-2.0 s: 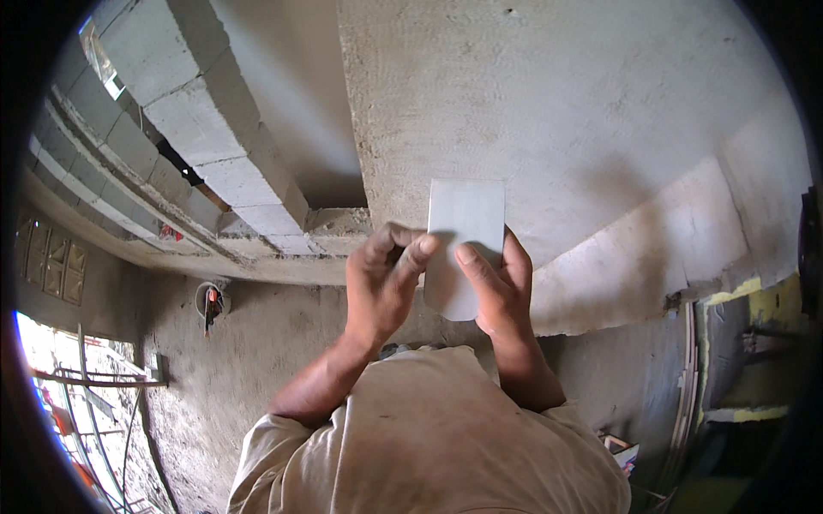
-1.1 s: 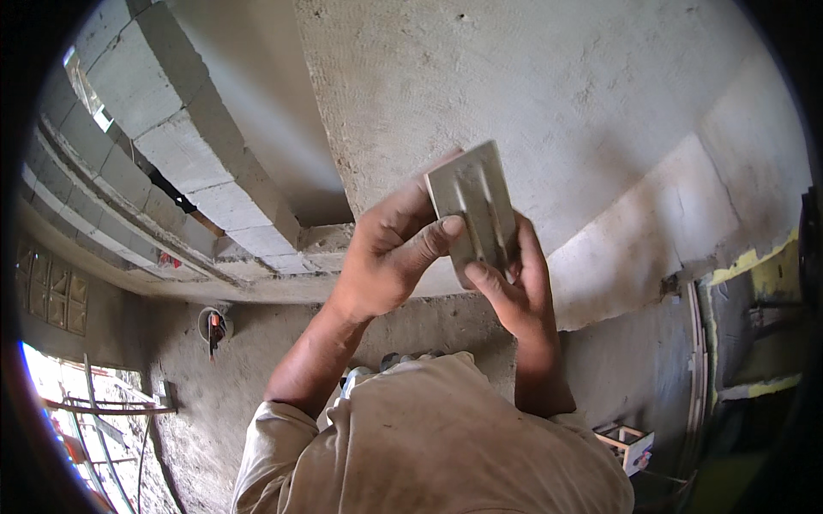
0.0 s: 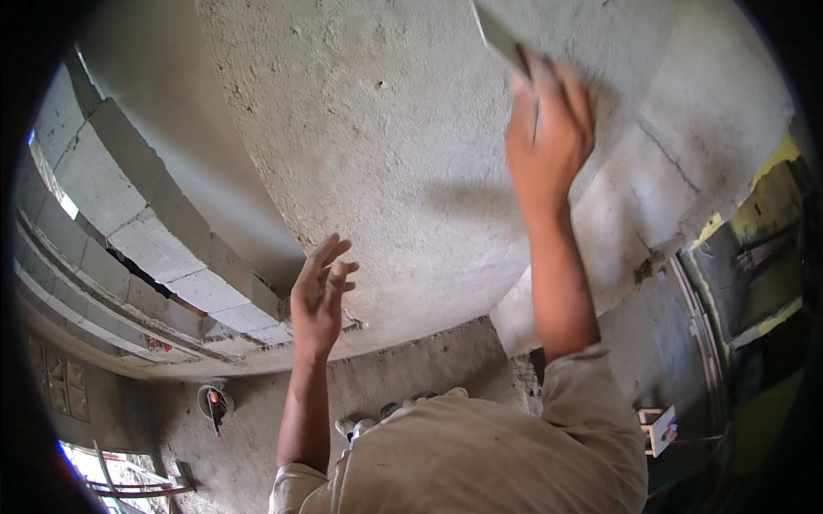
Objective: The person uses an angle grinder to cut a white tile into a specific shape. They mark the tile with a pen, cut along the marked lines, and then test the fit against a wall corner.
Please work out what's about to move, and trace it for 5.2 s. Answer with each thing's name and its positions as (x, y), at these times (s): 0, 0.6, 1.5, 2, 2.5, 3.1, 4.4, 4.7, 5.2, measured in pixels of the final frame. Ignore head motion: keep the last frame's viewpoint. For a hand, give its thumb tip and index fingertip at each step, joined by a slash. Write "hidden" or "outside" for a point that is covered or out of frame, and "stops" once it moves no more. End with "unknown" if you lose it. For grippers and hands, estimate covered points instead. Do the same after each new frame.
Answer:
white ribbed tile piece: (502, 39) (489, 148) (454, 324) (447, 283) (427, 292) (483, 63) (437, 345) (434, 318) (414, 280)
left hand: (342, 263)/(331, 235) (315, 289)/(307, 266) (362, 237)/(374, 247) (440, 397)/(430, 364) (414, 249)/(424, 252) (339, 294)/(348, 284) (334, 198)/(356, 212) (391, 274)/(395, 287) (386, 326)/(398, 328)
right hand: (523, 85)/(528, 60) (453, 194)/(444, 172) (476, 321)/(455, 296) (468, 285)/(449, 265) (468, 269)/(484, 229) (477, 110)/(465, 80) (462, 332)/(436, 314) (462, 300)/(439, 297) (435, 281)/(429, 275)

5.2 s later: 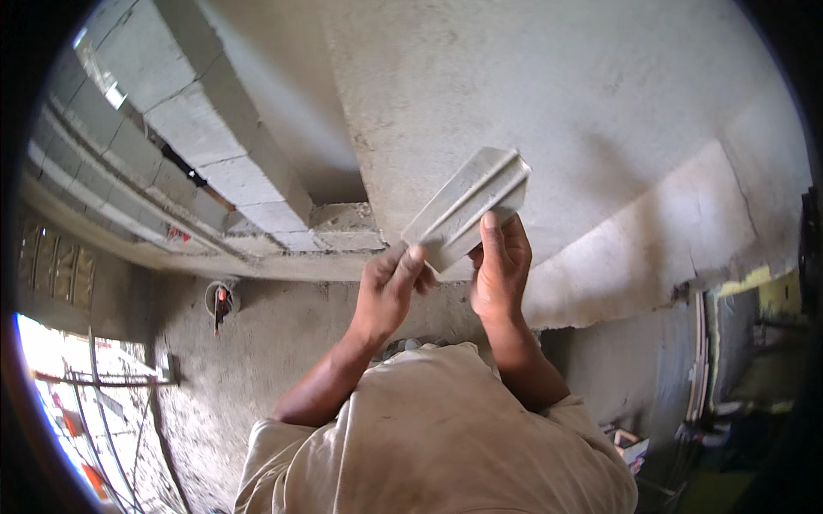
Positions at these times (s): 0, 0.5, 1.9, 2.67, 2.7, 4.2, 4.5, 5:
white ribbed tile piece: (465, 209) (380, 263) (176, 459) outside outside hidden hidden outside
left hand: (424, 251)/(434, 258) (324, 238)/(355, 250) (144, 449)/(143, 439) outside outside unknown
right hand: (487, 216)/(481, 210) (402, 278)/(406, 246) (169, 457)/(168, 455) outside outside unknown

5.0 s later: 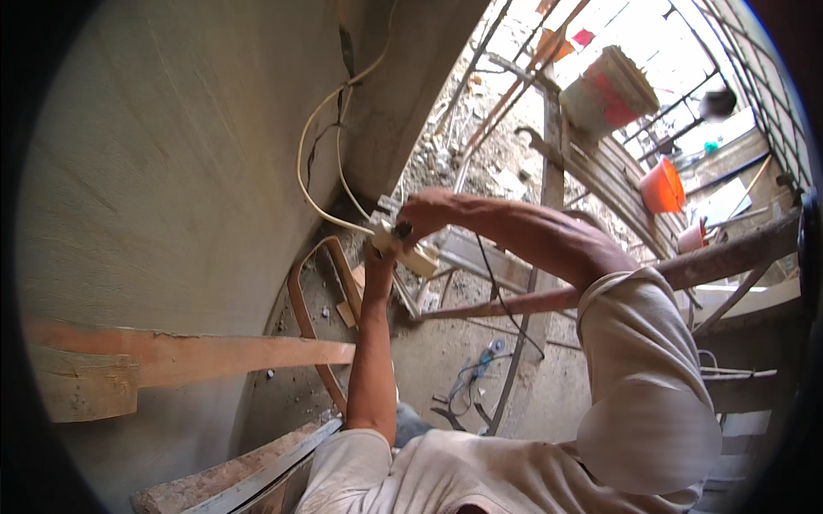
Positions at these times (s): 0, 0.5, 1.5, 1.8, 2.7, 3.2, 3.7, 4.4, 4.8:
white ribbed tile piece: (393, 327) (377, 357) (420, 456) (412, 396) hidden hidden (625, 448) hidden hidden
teal angle grinder with black cord: (486, 360) (488, 359) (491, 358) (484, 354) outside outside (619, 482) (601, 461) (612, 469)
cream power strip: (406, 251) (385, 243) hidden hidden hidden hidden hidden hidden hidden
metal try square: hidden hidden (468, 375) (468, 375) (512, 383) (600, 430) (620, 446) (610, 435) hidden
left hand: (397, 243)/(391, 236) (378, 315)/(372, 305) (423, 458)/(418, 444) (424, 402)/(426, 396) (509, 402)/(504, 394) (610, 439)/(609, 433) (625, 456)/(627, 451) (610, 459)/(612, 452) (614, 477)/(610, 474)
right hand: (407, 256)/(410, 228) (650, 420)/(625, 409) (480, 370)/(483, 370) (473, 362)/(482, 366) outside outside (616, 487)/(616, 491) (601, 468)/(604, 470) (679, 459)/(678, 455)

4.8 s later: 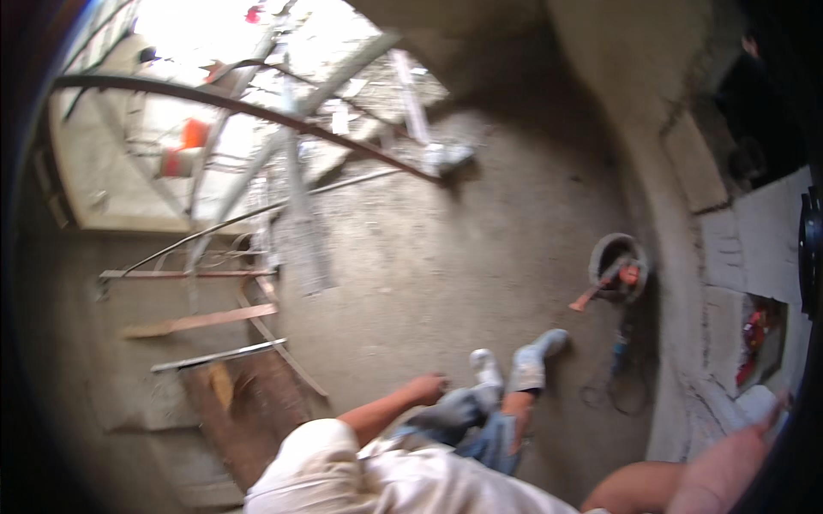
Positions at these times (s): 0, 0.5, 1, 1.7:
light green pen: hidden hidden (169, 454) (66, 186)
left hand: (441, 399)/(446, 390) outside outside (113, 466)/(93, 448)
right hand: (678, 403)/(698, 360) outside (180, 478)/(153, 414) (55, 248)/(85, 127)

